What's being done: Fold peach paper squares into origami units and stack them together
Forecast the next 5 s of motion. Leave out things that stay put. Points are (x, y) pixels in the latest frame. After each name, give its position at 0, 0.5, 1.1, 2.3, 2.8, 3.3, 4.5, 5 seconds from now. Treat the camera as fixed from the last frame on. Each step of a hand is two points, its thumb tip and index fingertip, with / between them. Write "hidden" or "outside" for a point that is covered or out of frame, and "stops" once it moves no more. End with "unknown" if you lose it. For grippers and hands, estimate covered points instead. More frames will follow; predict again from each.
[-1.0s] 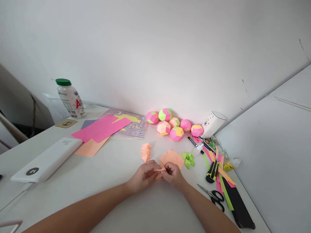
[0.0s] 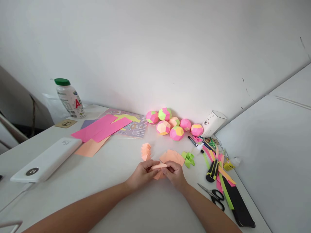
left hand: (161, 168)/(163, 169) (161, 168)/(162, 172) (160, 169)/(159, 176) (160, 169)/(159, 175) (160, 167)/(160, 172) (160, 166)/(160, 172) (160, 166)/(159, 171) (159, 167)/(155, 171)

